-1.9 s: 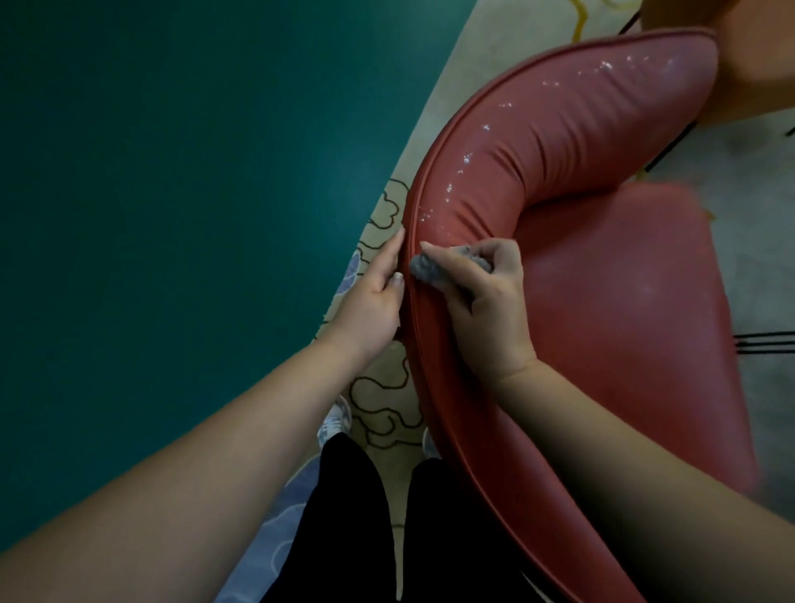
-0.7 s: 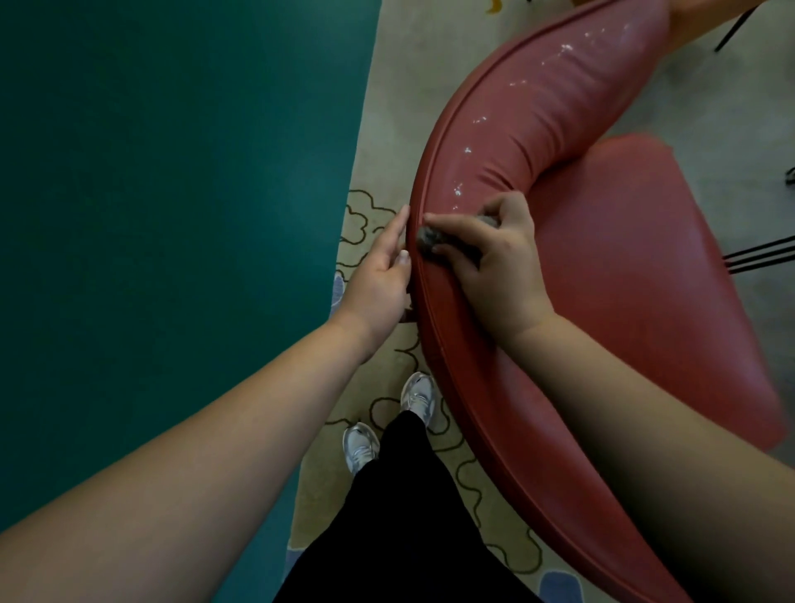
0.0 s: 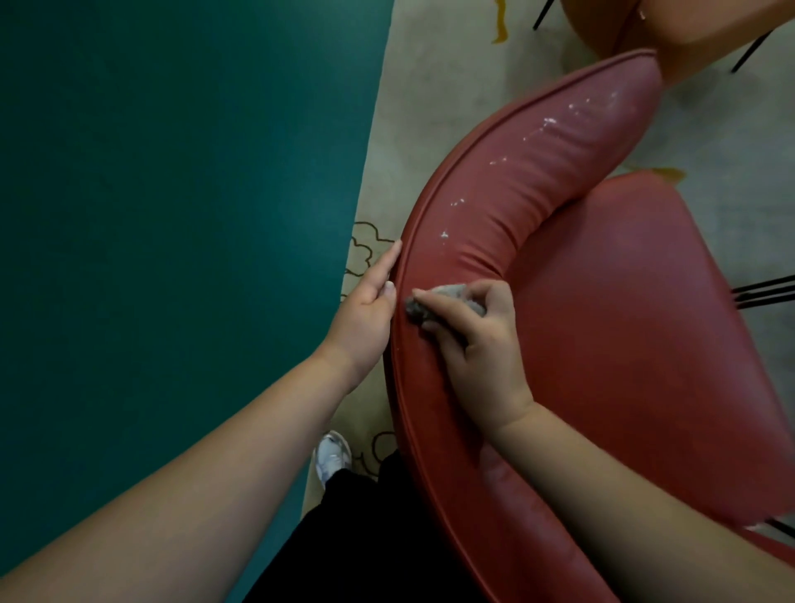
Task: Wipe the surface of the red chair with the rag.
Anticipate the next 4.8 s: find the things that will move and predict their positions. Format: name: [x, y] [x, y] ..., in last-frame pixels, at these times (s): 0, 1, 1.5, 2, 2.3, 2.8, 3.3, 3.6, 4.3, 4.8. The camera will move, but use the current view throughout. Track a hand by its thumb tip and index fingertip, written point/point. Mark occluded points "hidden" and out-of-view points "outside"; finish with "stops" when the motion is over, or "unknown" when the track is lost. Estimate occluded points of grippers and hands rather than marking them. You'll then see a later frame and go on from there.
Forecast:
gray rag: [442, 303] [460, 214] [490, 172] [527, 138] [528, 146] [560, 119] [565, 113] [578, 106] [579, 114] [605, 100]
left hand: [391, 284]/[399, 240] [426, 197]/[444, 163] [447, 167]/[473, 132] [476, 134]/[498, 109] [502, 115]/[522, 88] [510, 120]/[526, 84] [513, 120]/[526, 83] [517, 115]/[528, 86] [511, 123]/[525, 88] [530, 129]/[530, 80]
right hand: [430, 314]/[420, 285] [451, 210]/[452, 184] [481, 170]/[491, 142] [520, 135]/[528, 110] [521, 143]/[532, 119] [554, 120]/[568, 93] [560, 112]/[575, 85] [569, 107]/[588, 78] [570, 114]/[592, 82] [600, 97]/[623, 72]

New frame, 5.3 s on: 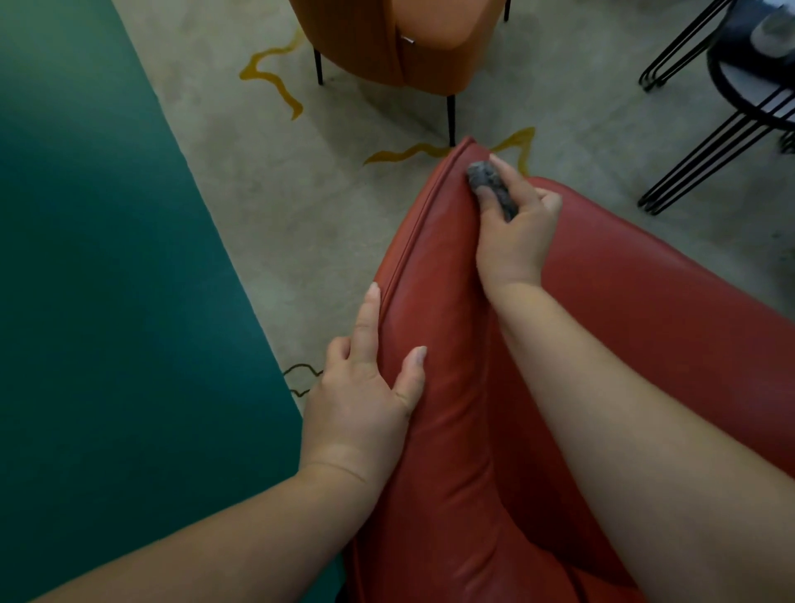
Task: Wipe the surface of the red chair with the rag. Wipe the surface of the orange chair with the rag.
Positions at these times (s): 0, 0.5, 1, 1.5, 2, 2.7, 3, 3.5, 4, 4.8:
gray rag: [492, 187] [498, 174] [513, 160] [512, 157] [449, 210] [439, 337] [465, 333] [459, 324] [303, 179] outside
left hand: [423, 346]/[372, 277] [422, 345]/[371, 276] [421, 345]/[371, 278] [419, 345]/[373, 278] [408, 340]/[375, 278] [367, 336]/[359, 293] [370, 333]/[360, 287] [316, 333]/[316, 281] [107, 207]/[135, 158] outside
right hand: [481, 190]/[494, 155] [488, 173]/[500, 142] [506, 158]/[518, 137] [503, 152]/[512, 129] [444, 219]/[447, 168] [434, 347]/[416, 308] [458, 340]/[452, 300] [447, 333]/[450, 287] [284, 183]/[305, 144] outside

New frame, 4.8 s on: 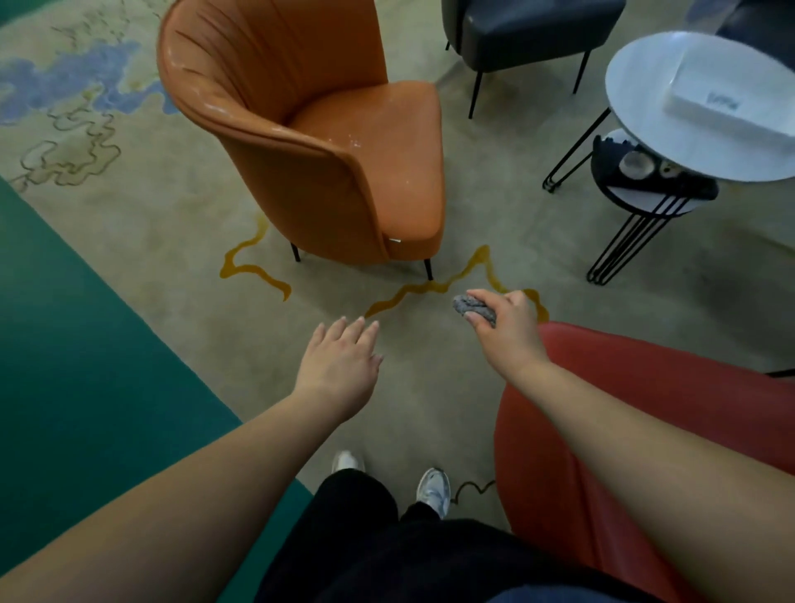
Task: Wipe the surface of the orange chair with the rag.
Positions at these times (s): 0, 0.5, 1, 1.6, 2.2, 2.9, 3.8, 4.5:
gray rag: [475, 308] [472, 199] [511, 123] [465, 47] [405, 26] [388, 21] [367, 111] [370, 178]
left hand: [381, 347]/[376, 312] [389, 206]/[394, 184] [431, 128]/[426, 116] [399, 82]/[388, 74] [374, 68]/[355, 69] [393, 70]/[370, 78] [401, 144]/[386, 160] [389, 192]/[375, 202]
right hand: [470, 311]/[471, 289] [465, 201]/[471, 186] [506, 125]/[508, 113] [463, 50]/[458, 40] [404, 28]/[394, 25] [388, 19]/[374, 21] [369, 111]/[356, 117] [372, 178]/[363, 182]

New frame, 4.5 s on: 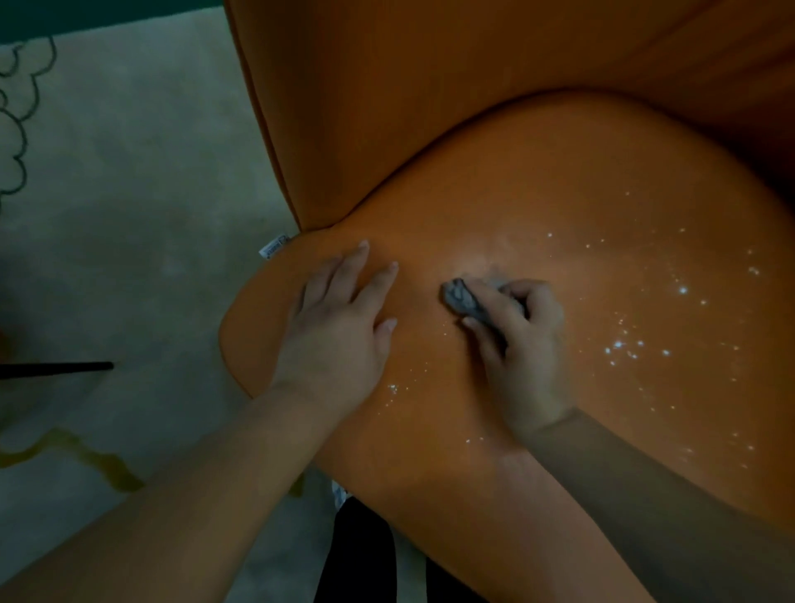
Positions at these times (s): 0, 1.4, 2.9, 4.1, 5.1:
gray rag: [476, 302] [430, 378] [476, 378] [574, 302] [573, 284]
left hand: [394, 317]/[391, 258] [355, 372]/[358, 319] [375, 401]/[376, 341] [491, 310]/[496, 255] [503, 273]/[506, 220]
right hand: [475, 310]/[476, 275] [430, 386]/[423, 351] [459, 384]/[465, 352] [566, 308]/[574, 279] [561, 288]/[565, 259]

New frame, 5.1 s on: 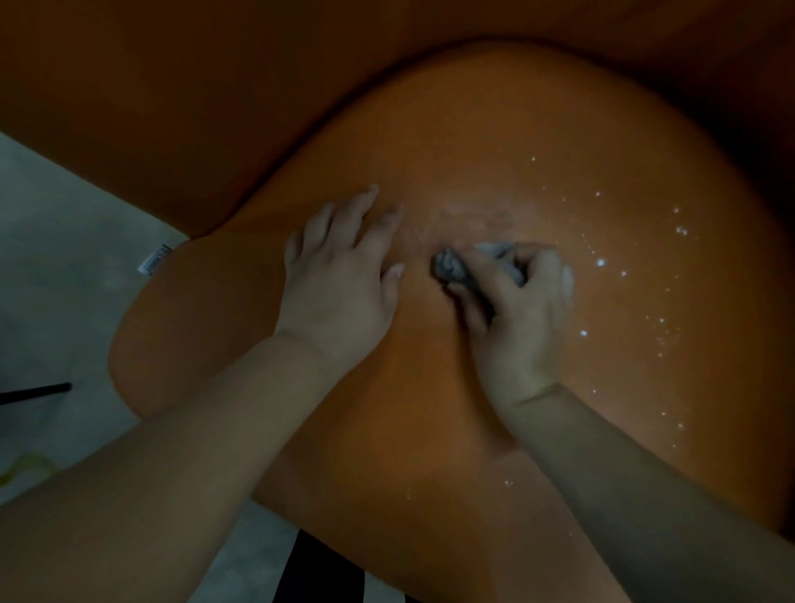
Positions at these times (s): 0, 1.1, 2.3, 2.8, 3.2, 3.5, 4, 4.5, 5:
gray rag: [475, 267] [537, 159] [617, 243] [658, 216] [649, 268] [668, 258] [576, 326] [538, 364] [587, 383]
left hand: [396, 264]/[394, 204] [444, 242]/[460, 188] [532, 269]/[542, 210] [547, 262]/[563, 206] [548, 267]/[569, 213] [547, 268]/[574, 216] [482, 295]/[502, 241] [445, 338]/[470, 283] [450, 380]/[478, 329]
right hand: [462, 273]/[463, 241] [531, 167]/[530, 133] [610, 247]/[611, 217] [655, 218]/[662, 189] [633, 275]/[641, 241] [648, 268]/[667, 233] [560, 338]/[571, 299] [523, 372]/[532, 336] [575, 385]/[588, 357]

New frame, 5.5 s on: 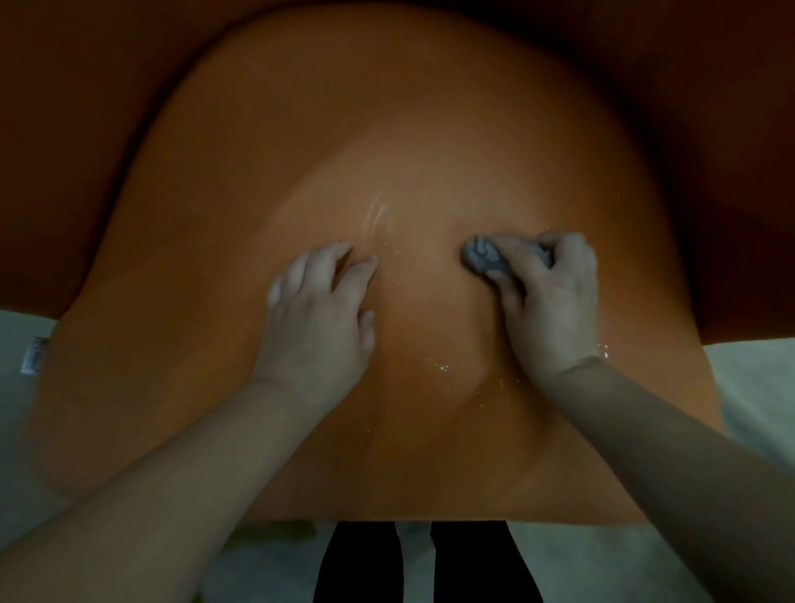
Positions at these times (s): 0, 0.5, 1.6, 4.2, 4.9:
gray rag: [502, 257] [420, 210] [416, 257] [457, 126] [495, 333]
left hand: [365, 313]/[366, 259] [332, 311]/[325, 257] [339, 315]/[330, 262] [378, 226]/[375, 178] [383, 314]/[392, 259]
right hand: [498, 265]/[500, 234] [415, 220]/[418, 186] [411, 273]/[403, 248] [457, 134]/[447, 110] [494, 347]/[489, 310]

